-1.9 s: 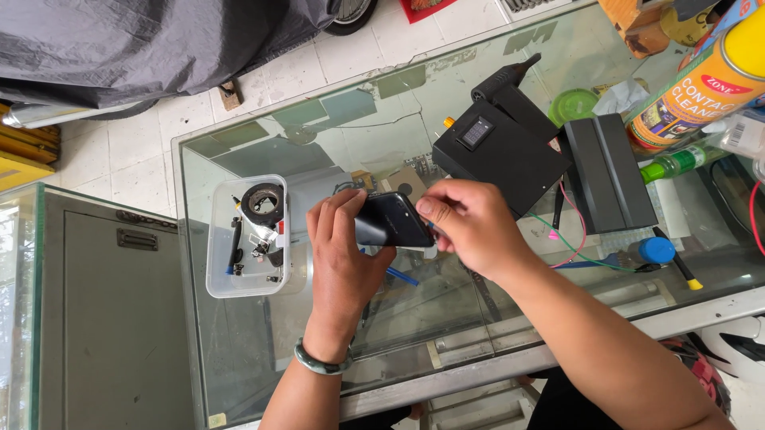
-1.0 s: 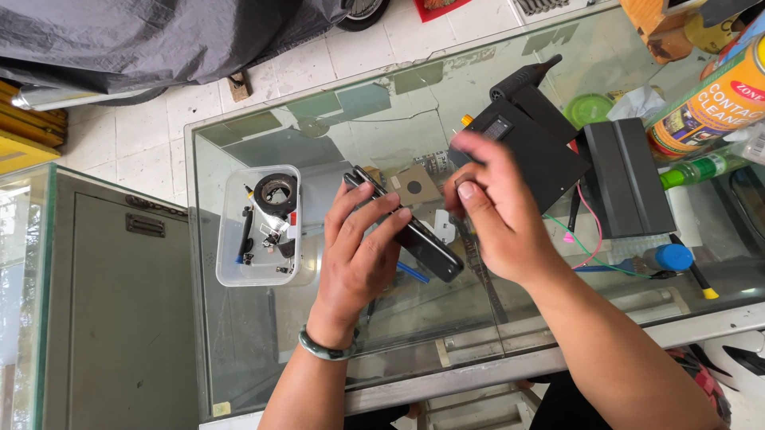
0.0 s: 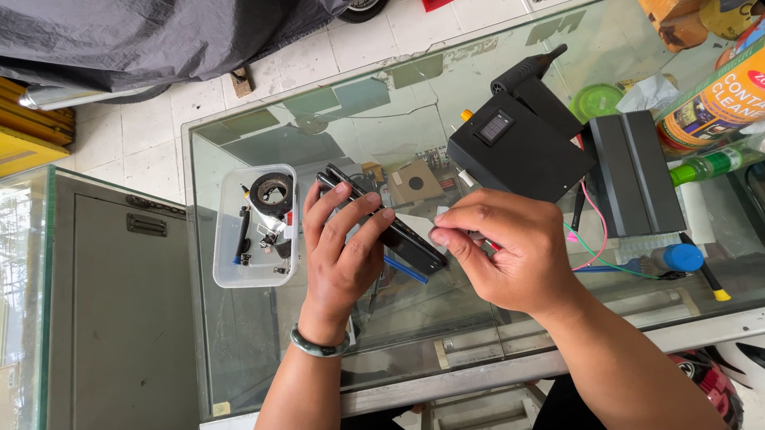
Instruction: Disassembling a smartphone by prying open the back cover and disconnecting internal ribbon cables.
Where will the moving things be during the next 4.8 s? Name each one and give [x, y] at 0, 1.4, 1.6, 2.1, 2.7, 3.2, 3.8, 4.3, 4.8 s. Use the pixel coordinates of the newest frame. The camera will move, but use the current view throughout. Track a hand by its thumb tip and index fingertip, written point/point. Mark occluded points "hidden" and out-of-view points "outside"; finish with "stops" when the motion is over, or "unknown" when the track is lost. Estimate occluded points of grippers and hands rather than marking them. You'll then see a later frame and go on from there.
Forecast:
smartphone body: [387, 217] [391, 217] [391, 218] [394, 219] [381, 216] [406, 229] [404, 242] [403, 229] [400, 224]
black phone back cover: [390, 235] [392, 234] [393, 234] [397, 237] [406, 233] [413, 229] [414, 242] [419, 226] [412, 221]
left hand: [382, 211]/[394, 209] [385, 212]/[399, 211] [385, 213]/[401, 211] [361, 233]/[406, 212] [420, 248]/[380, 182] [432, 262]/[405, 206] [419, 263]/[410, 214] [429, 255]/[398, 210] [436, 242]/[387, 204]
right hand: [441, 223]/[436, 224] [446, 218]/[441, 222] [444, 219]/[439, 223] [447, 221]/[448, 237] [451, 181]/[411, 181] [409, 224]/[405, 165] [407, 248]/[396, 180] [426, 238]/[403, 183] [427, 240]/[398, 202]

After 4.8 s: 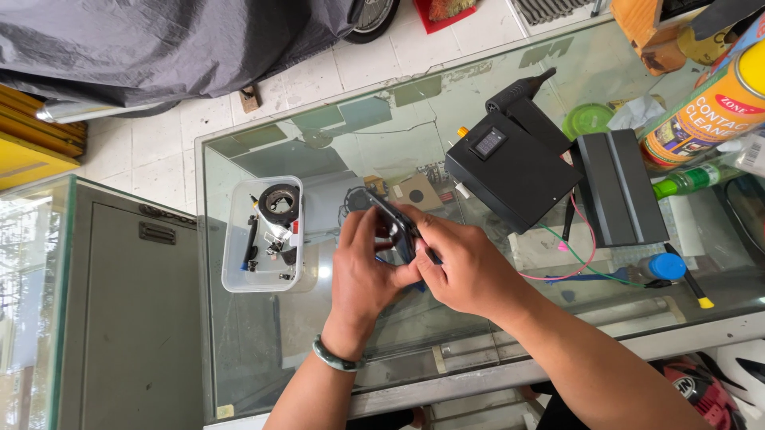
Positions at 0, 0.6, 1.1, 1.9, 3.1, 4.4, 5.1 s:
smartphone body: [398, 229] [383, 231] [372, 208] [368, 211] [373, 212] [376, 215] [366, 221]
black phone back cover: [409, 227] [388, 229] [381, 220] [371, 208] [376, 210] [380, 209] [367, 212]
white pry tool with blue and yellow ends: hidden hidden hidden hidden hidden [437, 202] [393, 238]
left hand: [431, 247]/[386, 212] [411, 261]/[376, 187] [346, 215]/[373, 182] [387, 227]/[351, 179] [377, 210]/[356, 188] [406, 235]/[348, 194] [418, 237]/[352, 210]
right hand: [422, 244]/[396, 209] [436, 232]/[421, 196] [404, 216]/[403, 203] [398, 247]/[381, 218] [400, 255]/[396, 206] [434, 204]/[421, 198] [398, 248]/[396, 224]

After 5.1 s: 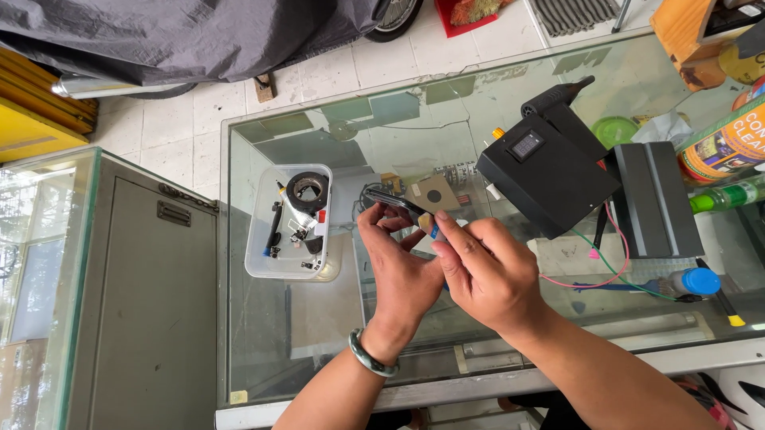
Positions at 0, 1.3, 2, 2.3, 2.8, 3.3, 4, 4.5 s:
smartphone body: [403, 214] [409, 207] [400, 209] [435, 227] [426, 220] [406, 215] [423, 223] [427, 226]
black phone back cover: [405, 204] [415, 196] [406, 201] [439, 224] [434, 212] [414, 204] [431, 211] hidden
white pry tool with blue and yellow ends: [435, 232] [433, 221] [426, 227] [460, 214] [506, 216] [438, 235] [467, 243] [487, 248]
left hand: [455, 233]/[389, 201] [459, 241]/[400, 203] [460, 246]/[394, 210] [483, 258]/[420, 219] [474, 247]/[397, 203] [452, 238]/[397, 209] [464, 236]/[402, 210] [470, 232]/[405, 213]
right hand: [440, 242]/[439, 217] [430, 229]/[439, 218] [424, 229]/[432, 226] [441, 222]/[465, 227] [497, 201]/[484, 189] [444, 238]/[439, 214] [457, 228]/[469, 234] [461, 223]/[480, 235]

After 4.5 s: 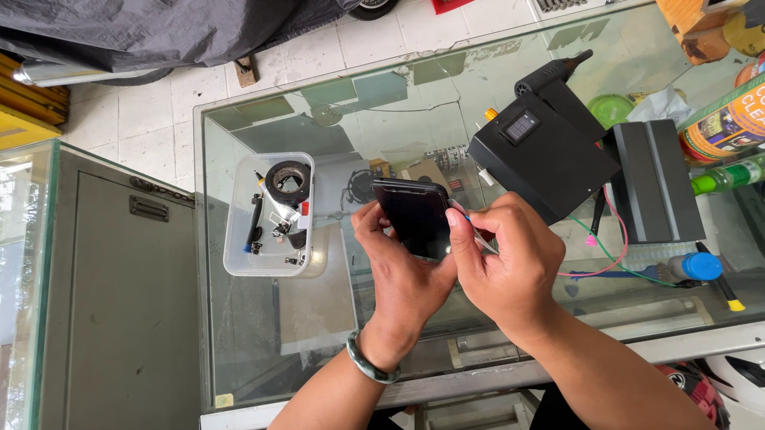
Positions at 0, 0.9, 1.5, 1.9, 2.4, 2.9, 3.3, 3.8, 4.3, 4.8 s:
smartphone body: [416, 217] [430, 218] [429, 221] [432, 226] [431, 231] [436, 233] [437, 233] [445, 232] stops
black phone back cover: hidden hidden hidden hidden hidden hidden [446, 224] [452, 227] [457, 228] [462, 229]
white pry tool with blue and yellow ends: [480, 240] hidden hidden hidden hidden [506, 270] [510, 196] [503, 221] [491, 226] hidden
left hand: [462, 222]/[392, 204] [468, 238]/[394, 205] [468, 246]/[393, 206] [479, 234]/[398, 210] [468, 243]/[393, 218] [474, 264]/[403, 216] [478, 272]/[416, 214] [481, 286]/[428, 218] [481, 282]/[429, 216] [482, 277]/[437, 215]
right hand: [452, 214]/[472, 226] [474, 193]/[482, 216] [476, 192]/[488, 215] [478, 201]/[486, 226] [484, 214]/[493, 246] [485, 222]/[510, 251] [525, 198]/[519, 203] [465, 254]/[448, 196] [462, 238]/[437, 213] [466, 226]/[434, 237]

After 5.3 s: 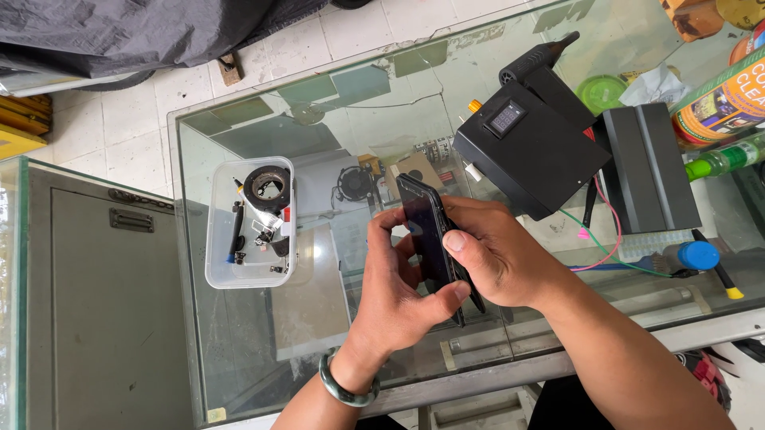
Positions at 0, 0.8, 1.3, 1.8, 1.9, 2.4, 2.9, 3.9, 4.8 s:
smartphone body: [428, 241] [400, 226] [387, 220] [377, 216] [375, 216] [389, 208] [393, 210] [376, 211] [322, 236]
black phone back cover: [446, 234] [411, 212] [395, 204] [376, 206] [375, 206] [384, 194] [386, 198] [373, 204] [294, 109]
white pry tool with blue and yellow ends: hidden [518, 178] [454, 227] [445, 233] [444, 231] [455, 223] [460, 196] hidden [403, 186]
left hand: [459, 284]/[419, 221] [408, 240]/[358, 198] [391, 223]/[341, 201] [385, 222]/[353, 212] [382, 221]/[355, 210] [379, 225]/[373, 198] [380, 232]/[376, 200] [370, 223]/[379, 207] [260, 231]/[311, 167]
right hand: [447, 230]/[416, 245] [516, 184]/[476, 179] [456, 229]/[449, 218] [461, 223]/[440, 217] [464, 224]/[442, 213] [475, 207]/[463, 196] [473, 194]/[457, 201] [453, 219]/[442, 212] [409, 190]/[402, 173]

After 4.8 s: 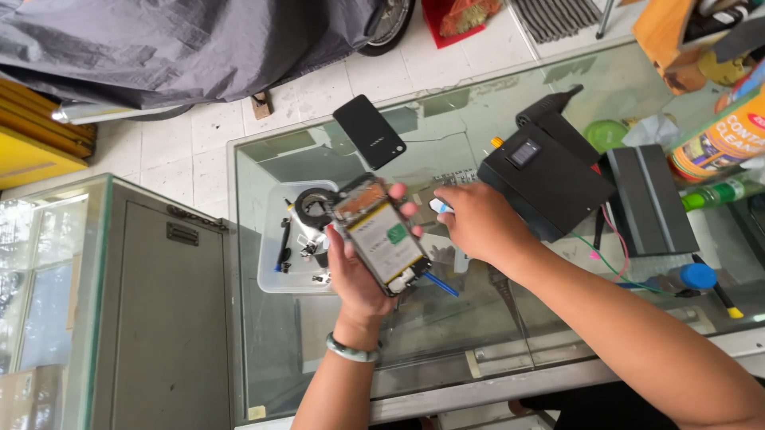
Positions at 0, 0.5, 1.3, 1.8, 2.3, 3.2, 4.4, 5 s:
smartphone body: [379, 235] [359, 245] [398, 243] [449, 325] [457, 341] [464, 328] stops
black phone back cover: [369, 131] [355, 137] [449, 165] [495, 279] [503, 281] [475, 282] [442, 279] [439, 249]
white pry tool with blue and yellow ends: [441, 207] [466, 215] stops
left hand: [329, 225]/[373, 180] [325, 209]/[417, 188] [374, 207]/[401, 230] [428, 257]/[430, 261] [435, 279]/[439, 275] [429, 232]/[507, 266] [420, 238]/[493, 268] [401, 209]/[463, 214]
right hand: [446, 210]/[440, 195] [363, 145]/[398, 115] [497, 156]/[480, 169] [498, 218]/[495, 248] [517, 201]/[479, 236] [461, 223]/[479, 234] [480, 213]/[484, 222] [565, 158]/[508, 168]

